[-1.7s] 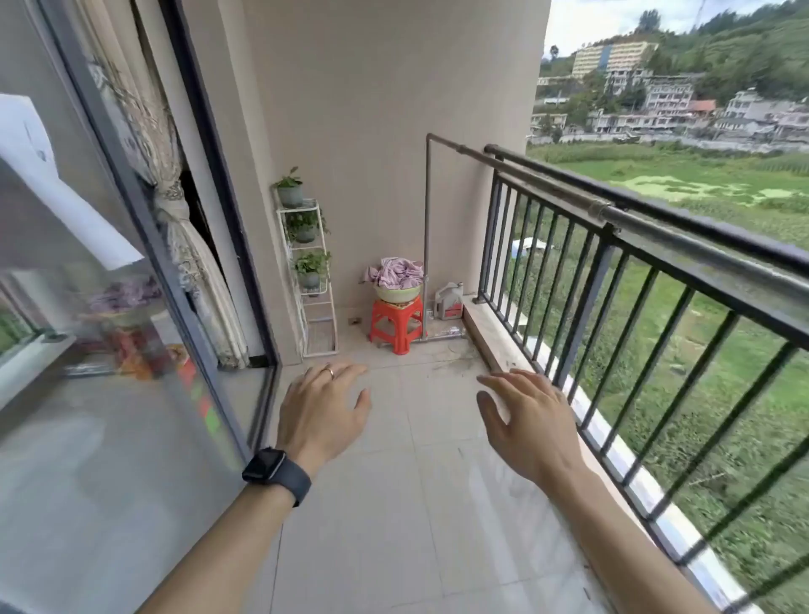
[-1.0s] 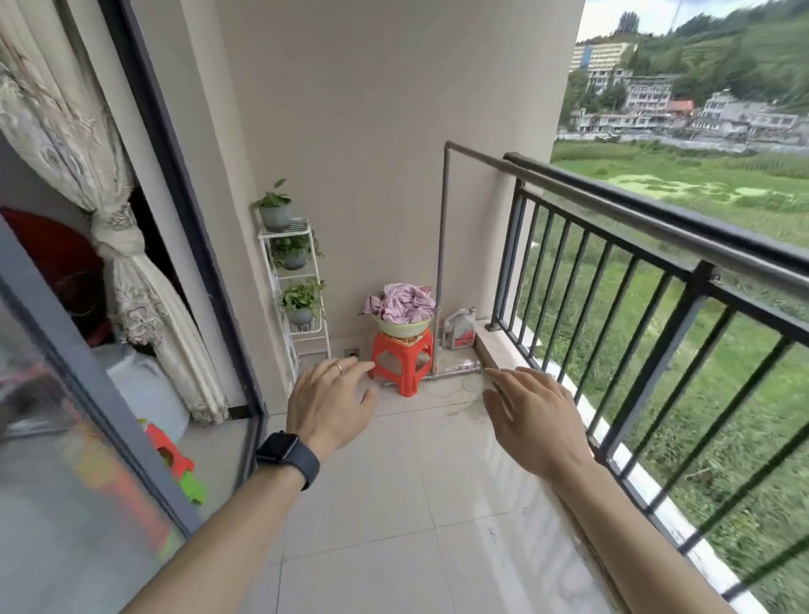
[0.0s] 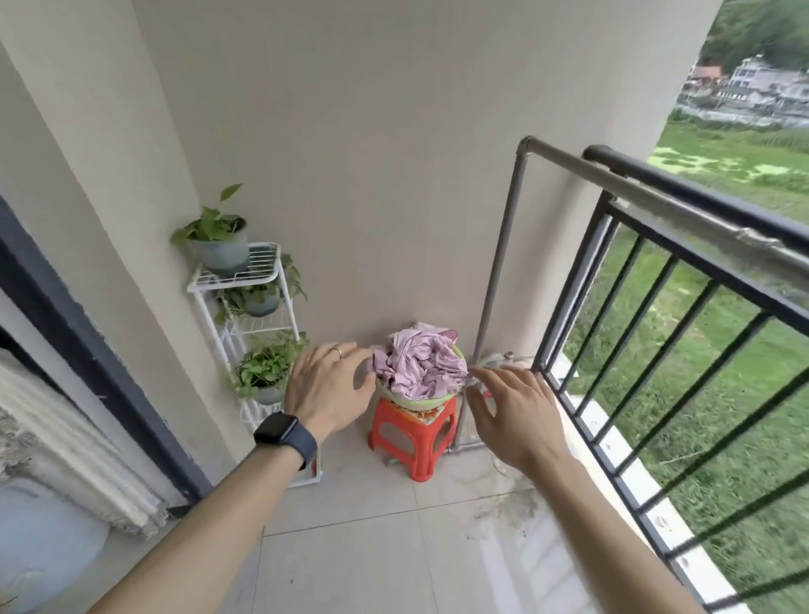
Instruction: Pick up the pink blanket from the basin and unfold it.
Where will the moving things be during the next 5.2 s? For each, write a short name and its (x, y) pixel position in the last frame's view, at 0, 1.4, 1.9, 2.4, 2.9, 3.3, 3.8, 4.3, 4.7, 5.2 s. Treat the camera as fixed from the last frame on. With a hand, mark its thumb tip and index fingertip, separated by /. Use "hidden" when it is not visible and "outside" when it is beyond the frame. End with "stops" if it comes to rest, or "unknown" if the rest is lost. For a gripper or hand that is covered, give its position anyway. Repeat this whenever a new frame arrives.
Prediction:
pink floral blanket: (421, 362) (421, 362) (416, 360) (414, 309) (419, 181) (410, 141) (441, 143) (422, 140) (440, 141) (488, 127)
left hand: (371, 370)/(370, 347) (393, 326)/(392, 329) (409, 356)/(396, 335) (409, 279)/(403, 279) (426, 119)/(429, 117) (423, 59)/(434, 42) (413, 81)/(420, 51) (419, 43)/(436, 16) (409, 62)/(423, 36) (458, 70)/(474, 36)
right hand: (471, 390)/(469, 371) (424, 325)/(429, 324) (415, 350)/(411, 329) (428, 286)/(426, 276) (427, 142)/(457, 120) (433, 96)/(445, 80) (469, 66)/(468, 41) (446, 71)/(434, 87) (453, 97)/(457, 83) (534, 55)/(528, 23)

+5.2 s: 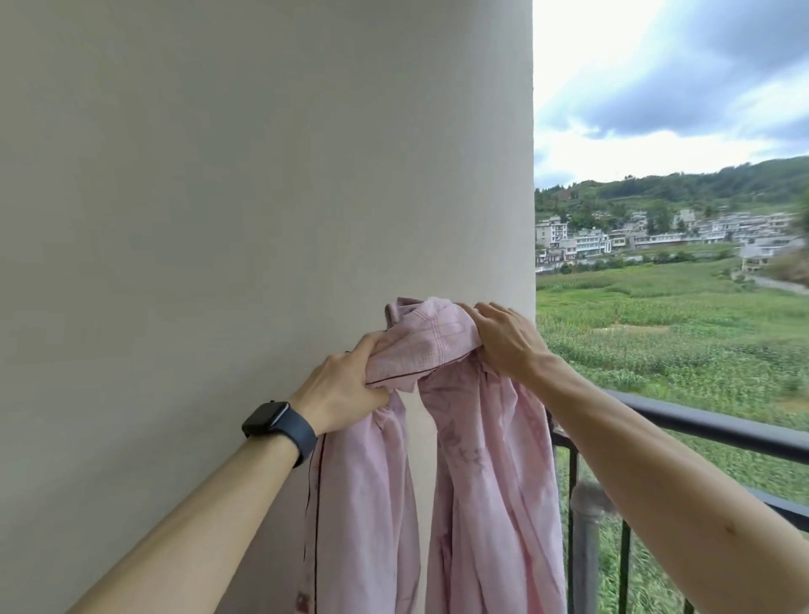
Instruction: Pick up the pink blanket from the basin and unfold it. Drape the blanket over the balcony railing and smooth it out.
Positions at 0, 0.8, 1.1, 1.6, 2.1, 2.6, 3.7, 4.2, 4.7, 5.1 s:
pink floral blanket: (461, 456) outside outside outside outside outside outside outside outside outside
left hand: (385, 388)/(392, 330) outside/(782, 513) outside/(763, 544) (804, 608)/(722, 577) outside (673, 539)/(667, 544) (656, 425)/(660, 433) (673, 437)/(683, 443) (671, 461)/(664, 480) (724, 428)/(721, 455)
right hand: (482, 332)/(456, 295) outside/(743, 437) outside outside outside outside outside outside (795, 475)/(792, 457) outside

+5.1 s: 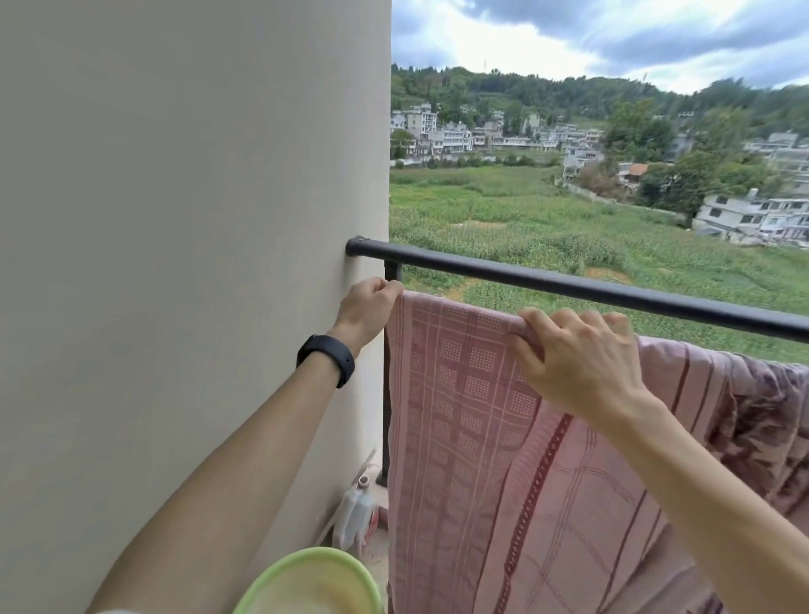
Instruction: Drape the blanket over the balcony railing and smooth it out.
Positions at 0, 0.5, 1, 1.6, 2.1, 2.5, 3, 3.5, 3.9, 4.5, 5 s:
pink floral blanket: (569, 468) (624, 508) (558, 511) (575, 509) (675, 566) (650, 585) (737, 602) outside outside outside outside
left hand: (399, 282)/(391, 302) (481, 305)/(471, 296) (565, 344)/(550, 334) (512, 334)/(492, 347) (541, 334)/(524, 334) (766, 403)/(710, 397) (747, 392)/(707, 384) outside outside outside outside
right hand: (511, 334)/(529, 325) (599, 349)/(603, 323) (726, 395)/(728, 387) (758, 364)/(769, 393) outside outside outside outside outside outside outside

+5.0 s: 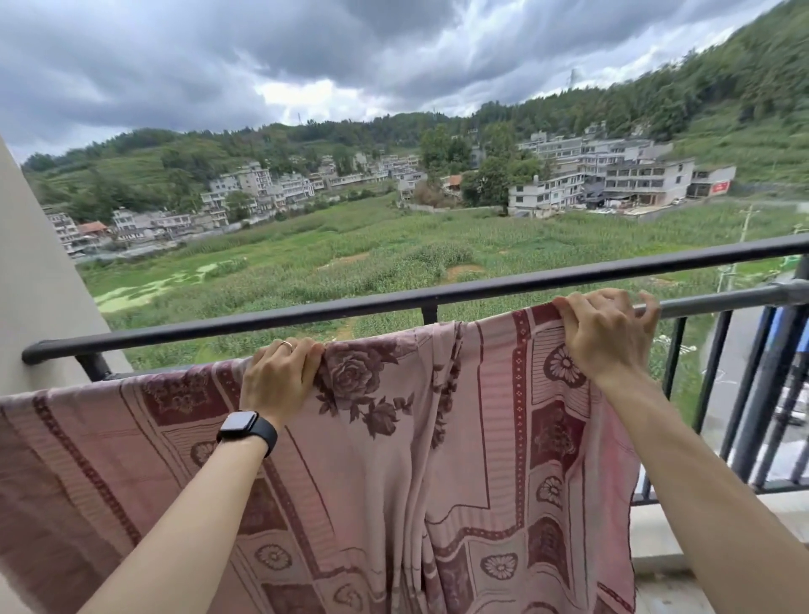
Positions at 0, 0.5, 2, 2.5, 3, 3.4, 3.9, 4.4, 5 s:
pink floral blanket: (348, 475) (343, 467) (435, 489) (456, 490) (442, 504) (417, 477) (415, 479) (416, 486) (434, 458)
left hand: (319, 344)/(309, 355) (258, 344)/(260, 358) (418, 346)/(401, 360) (451, 338)/(436, 349) (477, 355)/(458, 350) (400, 350)/(375, 362) (459, 335)/(443, 339) (413, 342)/(400, 329) (544, 343)/(520, 309)
right hand: (563, 300)/(574, 313) (509, 314)/(514, 332) (609, 316)/(608, 332) (590, 321)/(587, 322) (588, 330)/(582, 336) (603, 304)/(611, 323) (539, 322)/(534, 330) (554, 315)/(554, 309) (685, 295)/(717, 269)

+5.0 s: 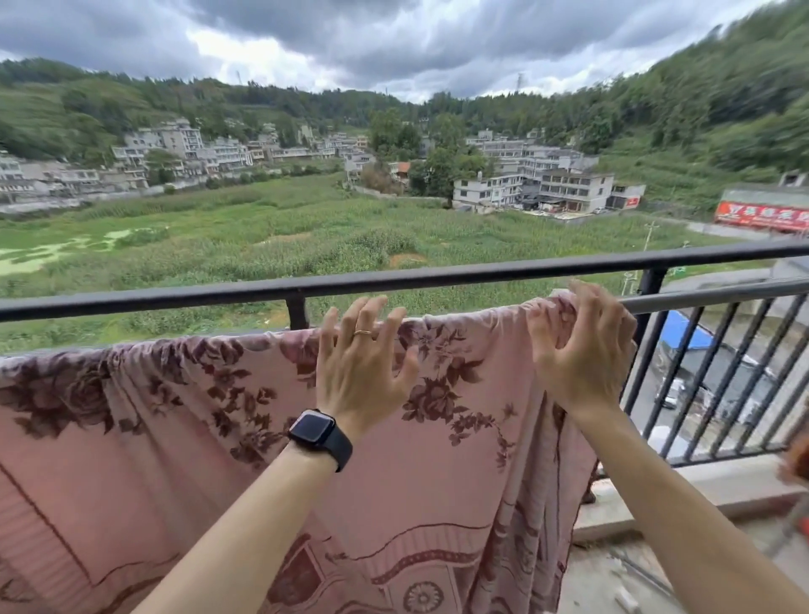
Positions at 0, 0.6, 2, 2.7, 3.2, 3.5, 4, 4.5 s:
pink floral blanket: (284, 468) (360, 469) (481, 471) (635, 423) (645, 431) (640, 414) (703, 387) (773, 393)
left hand: (410, 350)/(393, 315) (459, 329)/(442, 324) (544, 353)/(543, 316) (682, 334)/(682, 305) (742, 329)/(720, 294) (758, 329)/(739, 296) (791, 304)/(761, 291) (758, 304)/(756, 290)
right hand: (535, 311)/(566, 287) (572, 248)/(570, 278) (696, 340)/(682, 304) outside (808, 295)/outside outside outside outside

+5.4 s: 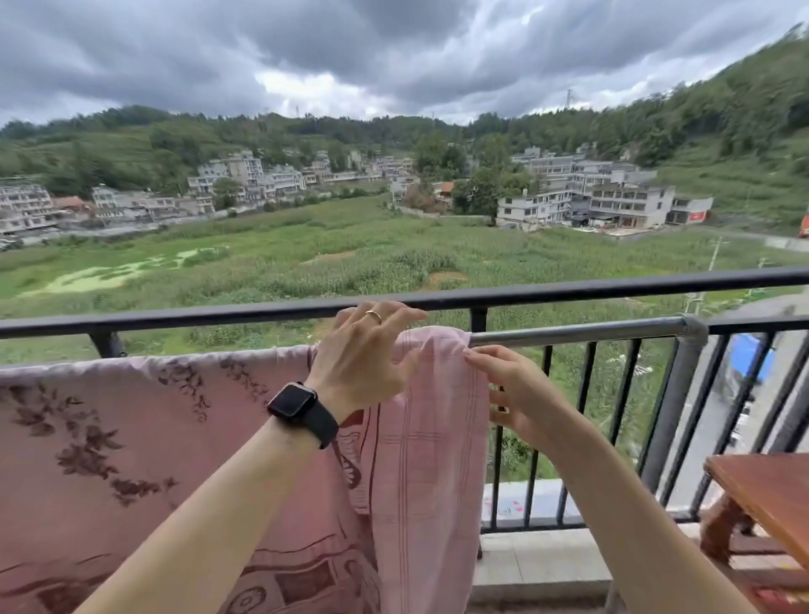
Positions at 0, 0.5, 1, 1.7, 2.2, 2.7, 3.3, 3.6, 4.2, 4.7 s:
pink floral blanket: (234, 481) (243, 462) (332, 473) (478, 465) (513, 432) (511, 429) (554, 463) (564, 470) (558, 504) (548, 500)
left hand: (414, 346)/(420, 313) (395, 344)/(391, 338) (483, 340)/(484, 336) (641, 318)/(623, 320) (669, 303)/(641, 304) (679, 298)/(659, 307) (707, 341)/(671, 308) (733, 323)/(690, 312) (759, 313)/(740, 310) (761, 304)/(727, 320)
right hand: (460, 351)/(454, 365) (516, 326)/(526, 320) (627, 328)/(626, 335) (662, 332)/(654, 336) (685, 305)/(673, 313) (708, 316)/(712, 319) (718, 384)/(712, 387) (714, 415)/(709, 422) (746, 456)/(742, 465) (708, 498)/(700, 489)

